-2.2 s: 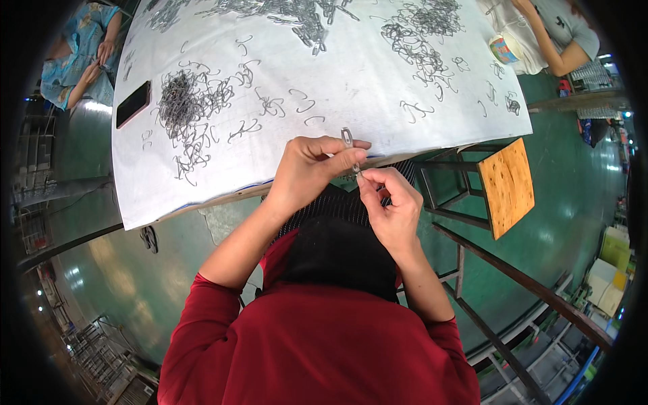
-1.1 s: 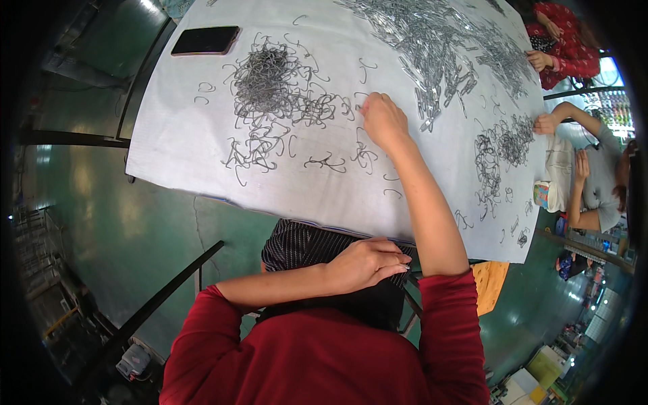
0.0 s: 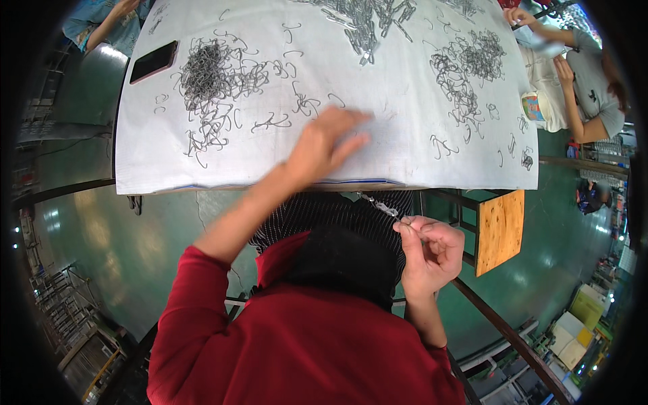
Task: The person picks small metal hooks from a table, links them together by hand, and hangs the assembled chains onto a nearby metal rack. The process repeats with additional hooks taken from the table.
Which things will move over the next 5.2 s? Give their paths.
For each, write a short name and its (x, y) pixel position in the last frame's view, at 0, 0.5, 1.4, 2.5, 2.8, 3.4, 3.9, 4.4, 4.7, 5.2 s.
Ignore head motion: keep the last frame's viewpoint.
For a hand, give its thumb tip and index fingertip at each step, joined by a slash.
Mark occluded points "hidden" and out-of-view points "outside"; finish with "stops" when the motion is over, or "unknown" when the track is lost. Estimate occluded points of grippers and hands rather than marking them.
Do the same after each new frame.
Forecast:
chain of metal links and hooks: (383, 208) (377, 205) (408, 208) (408, 202) (405, 202) (398, 170) (409, 174) (500, 211) (548, 289) (527, 393)
small curved wire hook: hidden hidden hidden hidden (285, 64) (402, 105) (441, 188) hidden hidden hidden
left hand: (363, 139)/(368, 117) (380, 74)/(372, 71) (375, 218)/(372, 208) (375, 213)/(369, 207) (376, 216)/(370, 208) (389, 198)/(386, 190) (405, 199)/(404, 192) (406, 159)/(416, 148) (408, 169)/(421, 158) (394, 179)/(427, 170)
right hand: (399, 228)/(422, 229) (391, 224)/(408, 227) (401, 164)/(407, 156) (272, 65)/(268, 63) (295, 63)/(285, 60) (404, 114)/(404, 114) (435, 197)/(433, 196) (570, 263)/(569, 256) unknown

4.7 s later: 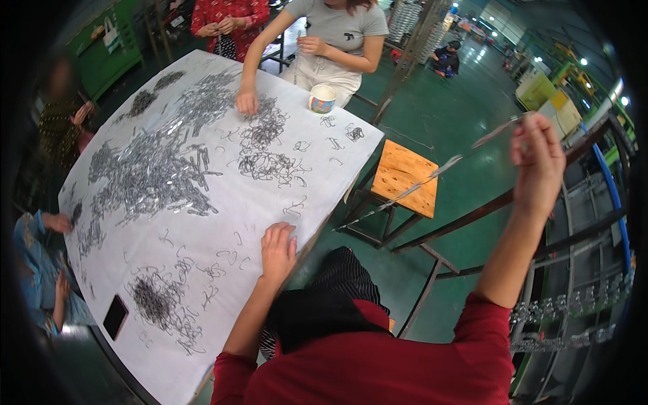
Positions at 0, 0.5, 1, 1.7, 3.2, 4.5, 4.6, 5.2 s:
chain of metal links and hooks: (430, 177) (530, 212) (534, 349) (536, 363) (532, 342) (532, 342) hidden hidden
left hand: (294, 240)/(292, 227) (300, 252)/(306, 226) (294, 248)/(303, 224) (291, 248)/(301, 225) (289, 247)/(299, 226) (291, 248)/(299, 226) (296, 248)/(300, 226) (215, 228)/(212, 219)

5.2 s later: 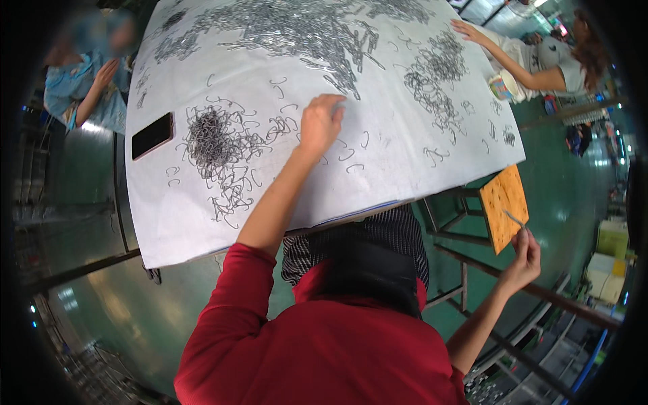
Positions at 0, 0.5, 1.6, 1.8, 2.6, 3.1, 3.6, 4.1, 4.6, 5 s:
chain of metal links and hooks: (514, 220) (403, 135) (242, 125) (179, 147) (183, 205) (228, 218) (309, 184) (403, 174) (477, 208) (429, 228)
small curved wire hook: hidden hidden hidden hidden hidden (298, 167) (317, 159) (431, 158) (502, 210) hidden
flat slotted metal link: hidden hidden hidden hidden hidden hidden hidden hidden (353, 91) (373, 122)
left hand: (342, 112)/(345, 101) (325, 95)/(321, 92) (235, 131)/(244, 135) (183, 152)/(194, 154) (185, 207)/(195, 206) (229, 224)/(236, 218) (308, 191)/(314, 185) (380, 152)/(389, 147) (344, 91)/(350, 88) (371, 129)/(368, 125)
right hand: (524, 235)/(524, 231) (414, 135)/(414, 132) (290, 124)/(285, 111) (291, 123)/(285, 111) (300, 104)/(301, 104) (301, 166)/(303, 162) (326, 163)/(329, 115) (433, 163)/(458, 131) (498, 216)/(524, 204) (442, 238)/(463, 229)

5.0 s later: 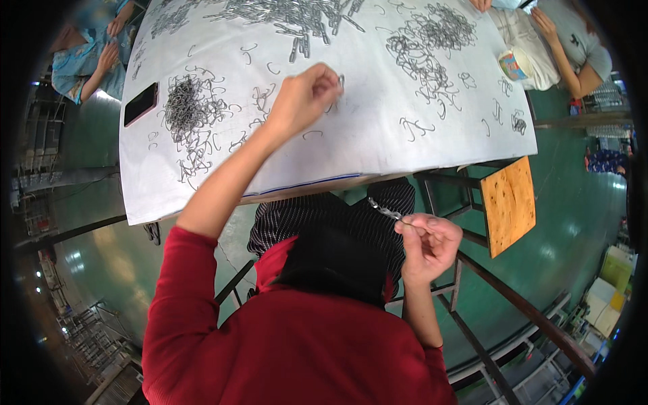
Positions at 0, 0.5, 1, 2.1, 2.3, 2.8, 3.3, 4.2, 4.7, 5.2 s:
chain of metal links and hooks: (387, 212) (381, 207) (358, 202) (333, 194) (331, 196) (335, 198) (332, 199) (342, 200) (339, 198) (333, 187)
flat slotted metal link: (341, 85) (380, 187) hidden hidden hidden hidden hidden hidden hidden hidden
small curved wire hook: hidden hidden hidden hidden hidden hidden hidden hidden (255, 96) (303, 129)
left hand: (338, 92)/(335, 88) (378, 197)/(370, 185) (352, 208)/(348, 200) (331, 202)/(321, 197) (332, 203)/(322, 200) (333, 204)/(325, 199) (330, 204)/(321, 199) (338, 206)/(333, 201) (338, 205)/(331, 200) (331, 194)/(324, 188)
right hand: (403, 227)/(430, 220) (379, 215)/(396, 214) (359, 145)/(359, 140) (229, 126)/(212, 136) (235, 120)/(222, 130) (261, 83)/(252, 84) (275, 103)/(276, 101) (335, 88)/(337, 89) (260, 92)/(262, 90) (299, 127)/(301, 123)

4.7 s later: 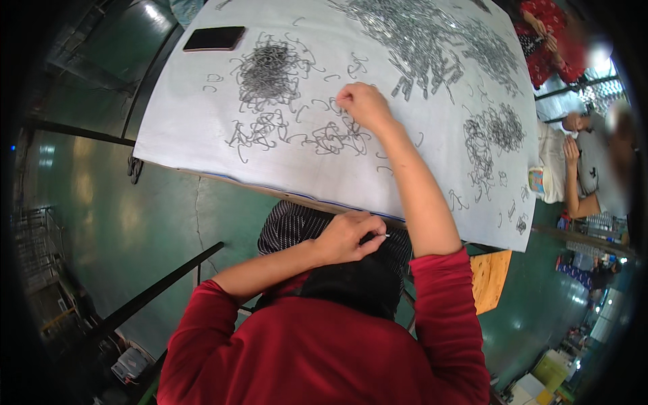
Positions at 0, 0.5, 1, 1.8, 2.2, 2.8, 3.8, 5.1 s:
chain of metal links and hooks: (385, 235) (385, 224) (396, 230) (396, 245) (395, 241) (402, 234) (392, 228) (410, 245)
small curved wire hook: (336, 102) (387, 164) (408, 231) hidden hidden hidden hidden hidden
flat slotted metal link: hidden hidden (409, 95) (414, 149) (415, 177) (418, 233) hidden hidden
left hand: (380, 239)/(378, 233) (379, 228)/(377, 222) (386, 234)/(386, 228) (389, 87)/(386, 81) (392, 180)/(391, 176) (394, 237)/(397, 229) (381, 233)/(382, 227) (404, 94)/(397, 88)
right hand: (344, 102)/(345, 100) (385, 161)/(388, 158) (406, 240)/(415, 238) (397, 255)/(408, 263) (397, 248)/(405, 256) (399, 241)/(409, 240) (377, 141)/(380, 138) (408, 252)/(426, 260)

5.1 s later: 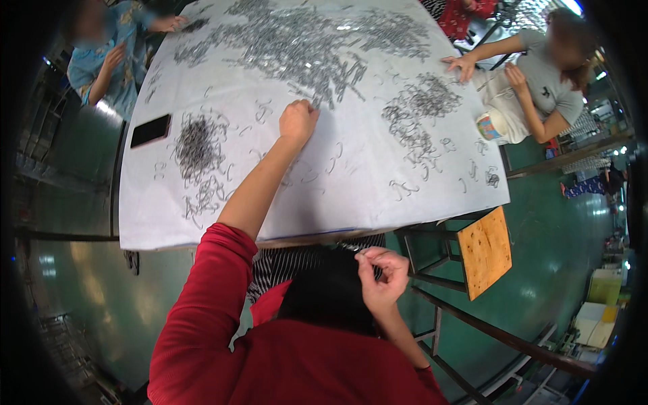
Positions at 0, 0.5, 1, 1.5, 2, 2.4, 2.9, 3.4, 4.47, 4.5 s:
chain of metal links and hooks: (356, 250) (350, 248) (351, 249) (349, 237) (340, 250) (340, 244) (347, 246) (349, 248) (347, 243) (347, 243)
flat slotted metal link: (315, 104) (306, 130) (343, 203) (348, 233) hidden hidden hidden hidden hidden hidden
small curved wire hook: hidden hidden hidden hidden (263, 154) (330, 190) (355, 237) hidden hidden hidden
flat slotted metal link: hidden hidden (320, 109) (320, 109) (320, 109) (320, 109) (320, 109) (322, 106) (341, 232) (341, 233)
left hand: (318, 115)/(311, 112) (300, 138)/(298, 130) (344, 218)/(339, 211) (344, 244)/(340, 236) (336, 258)/(330, 251) (334, 253)/(330, 247) (343, 255)/(341, 246) (318, 115)/(315, 110) (340, 247)/(336, 241) (339, 247)/(336, 241)
right hand: (359, 257)/(377, 258) (347, 252)/(359, 247) (352, 254)/(362, 254) (352, 243)/(364, 232) (266, 151)/(268, 149) (331, 194)/(333, 191) (358, 247)/(371, 244) (356, 261)/(370, 262) (346, 255)/(355, 257) (346, 255)/(355, 256)

